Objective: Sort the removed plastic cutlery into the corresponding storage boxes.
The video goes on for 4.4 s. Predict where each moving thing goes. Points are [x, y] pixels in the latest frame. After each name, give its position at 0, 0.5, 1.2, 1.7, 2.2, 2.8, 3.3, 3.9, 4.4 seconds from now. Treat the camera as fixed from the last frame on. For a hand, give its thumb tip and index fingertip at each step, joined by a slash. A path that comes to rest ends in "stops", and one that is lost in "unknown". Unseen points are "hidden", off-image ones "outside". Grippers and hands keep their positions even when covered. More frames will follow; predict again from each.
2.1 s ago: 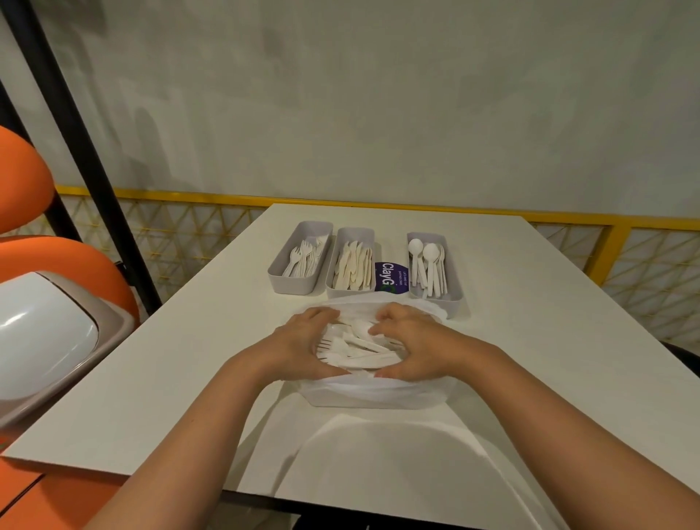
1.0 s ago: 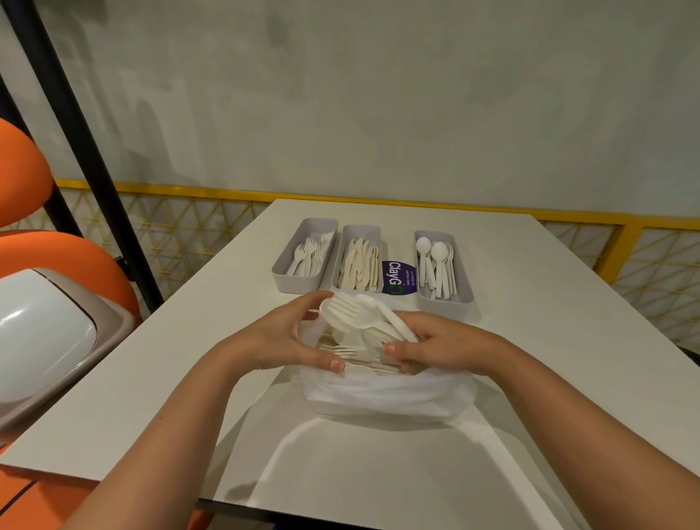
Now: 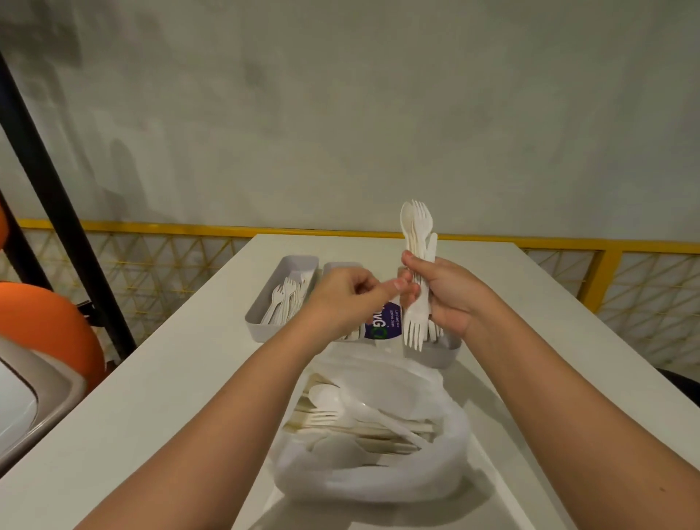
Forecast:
handful of mixed plastic cutlery: [418, 273] [431, 275] [414, 287] [396, 261] [396, 274] [382, 276] [384, 269] [392, 267] [396, 278]
bunch of white plastic forks: hidden [411, 292] [332, 288] [373, 280] [365, 283] [356, 271] [351, 255] [289, 287] [293, 293]
left hand: [404, 276]/[386, 302] [387, 308]/[386, 314] [326, 247]/[328, 246] [407, 254]/[384, 257] [373, 258]/[379, 263] [352, 239]/[363, 243] [362, 257]/[375, 264] [290, 275]/[291, 279] [290, 283]/[286, 278]
right hand: [396, 255]/[401, 260] [408, 260]/[415, 267] [394, 279]/[392, 284] [386, 280]/[388, 265] [382, 277]/[378, 265] [373, 269]/[368, 273] [373, 261]/[370, 257] [378, 263]/[378, 273] [379, 272]/[376, 278]

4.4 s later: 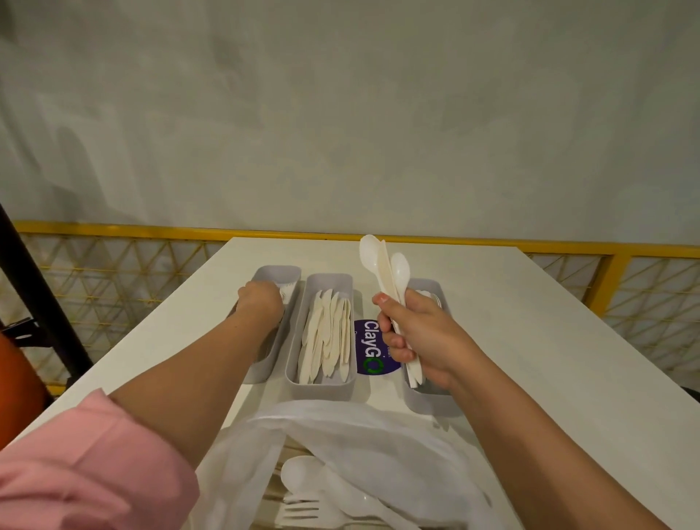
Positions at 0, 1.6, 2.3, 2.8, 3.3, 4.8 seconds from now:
handful of mixed plastic cutlery: [396, 304] [427, 312] [433, 307] [478, 279] [470, 296] [324, 335]
bunch of white plastic spoons: hidden [385, 300] [403, 299] [419, 325] [421, 333] [426, 346]
left hand: [265, 301]/[262, 294] [402, 274]/[408, 285] [398, 267]/[409, 279] [412, 305]/[424, 312] [426, 309]/[417, 307] [331, 318]/[332, 323]
right hand: [374, 296]/[370, 303] [410, 285]/[395, 308] [419, 288]/[398, 294] [466, 269]/[448, 270] [456, 281]/[452, 295] [412, 299]/[404, 296]

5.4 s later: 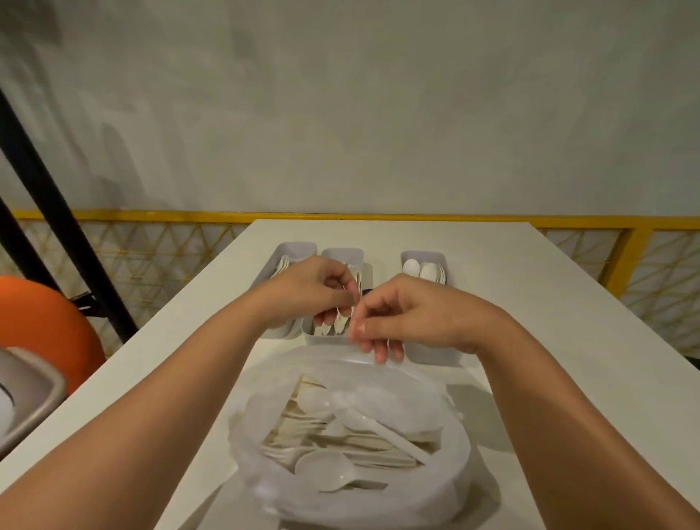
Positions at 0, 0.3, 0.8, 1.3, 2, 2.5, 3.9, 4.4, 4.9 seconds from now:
white plastic bag: [352, 439] [352, 439] [357, 432] [362, 434] [359, 438] [360, 442] [358, 415] [361, 422] [361, 422]
handful of mixed plastic cutlery: hidden hidden hidden [356, 408] [343, 399] [342, 419] [389, 289] [410, 276] [410, 280]
left hand: [352, 299]/[357, 302] [327, 375]/[338, 379] [307, 383]/[337, 355] [328, 390]/[334, 358] [322, 363]/[318, 374] [305, 370]/[325, 355] [310, 325]/[337, 319] [392, 274]/[390, 295] [390, 231]/[393, 251]
right hand: [354, 328]/[346, 341] [365, 401]/[351, 397] [369, 380]/[343, 349] [359, 357]/[373, 369] [342, 425]/[345, 358] [356, 447]/[344, 397] [369, 263]/[364, 274] [395, 253]/[393, 255] [386, 255]/[379, 270]

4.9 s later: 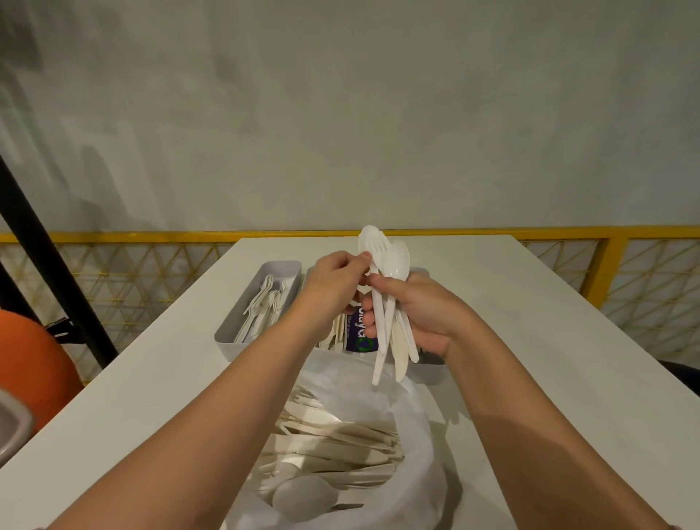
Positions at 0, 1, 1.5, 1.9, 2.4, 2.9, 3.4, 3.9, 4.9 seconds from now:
handful of mixed plastic cutlery: [388, 301] [408, 303] [408, 306] [400, 297] [398, 293] [414, 288] [474, 275] [468, 281] [460, 285]
bunch of white plastic spoons: hidden [372, 301] [375, 300] [366, 277] [368, 273] [382, 252] [404, 300] [414, 313] [419, 320]
left hand: [366, 252]/[371, 271] [397, 253]/[396, 239] [402, 260]/[406, 265] [361, 241]/[366, 246] [366, 236]/[374, 244] [388, 252]/[402, 263] [406, 292]/[396, 292] [406, 298]/[402, 291] [393, 244]/[400, 243]
right hand: [362, 277]/[356, 292] [400, 226]/[385, 293] [399, 232]/[379, 295] [379, 257]/[367, 270] [379, 255]/[371, 269] [395, 254]/[390, 258] [457, 248]/[453, 248] [448, 256]/[446, 259] [437, 260]/[434, 267]

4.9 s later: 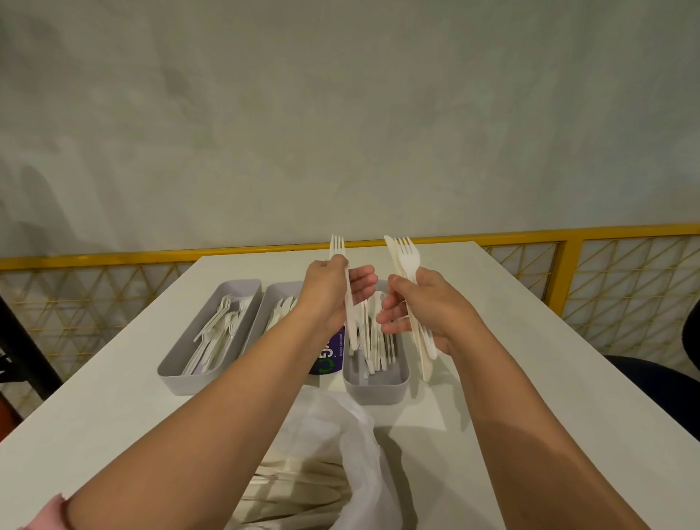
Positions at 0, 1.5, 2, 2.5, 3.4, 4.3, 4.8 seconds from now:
handful of mixed plastic cutlery: [412, 301] [374, 288] [375, 307] [370, 321] [368, 315] [360, 306] [346, 314]
bunch of white plastic forks: [345, 290] [330, 276] [324, 284] [216, 315] [217, 324] stops
left hand: [344, 260]/[352, 258] [345, 266]/[356, 271] [336, 289]/[348, 289] [219, 302]/[219, 304] [312, 285]/[318, 294] [366, 303]/[368, 312] [342, 305]/[348, 314]
right hand: [388, 276]/[385, 283] [351, 280]/[352, 283] [349, 285]/[345, 288] [354, 296]/[342, 299] [353, 290]/[337, 293] [361, 276]/[343, 287] [353, 296]/[351, 290]

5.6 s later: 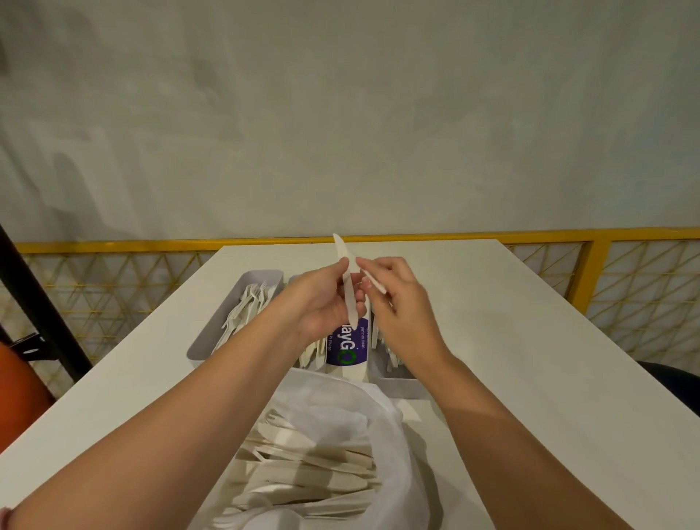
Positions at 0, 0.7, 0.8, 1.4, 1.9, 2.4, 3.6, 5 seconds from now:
white plastic bag: [317, 457] [317, 457] [317, 457] [317, 457] [317, 457] [311, 488] [309, 483] [312, 478]
handful of mixed plastic cutlery: [350, 284] [309, 294] [303, 310] [306, 327] stops
left hand: [347, 262]/[368, 274] [317, 289]/[327, 291] [307, 300]/[318, 305] [324, 305]/[313, 301] [305, 343]/[309, 348] [255, 425]/[279, 387] [224, 384]/[259, 363] [225, 386]/[257, 363]
right hand: [368, 278]/[354, 253] [347, 318]/[341, 278] [349, 317]/[344, 280] [346, 320]/[341, 292] [301, 379]/[293, 386] [285, 443]/[286, 411] [273, 481]/[268, 423] [286, 492]/[317, 472]

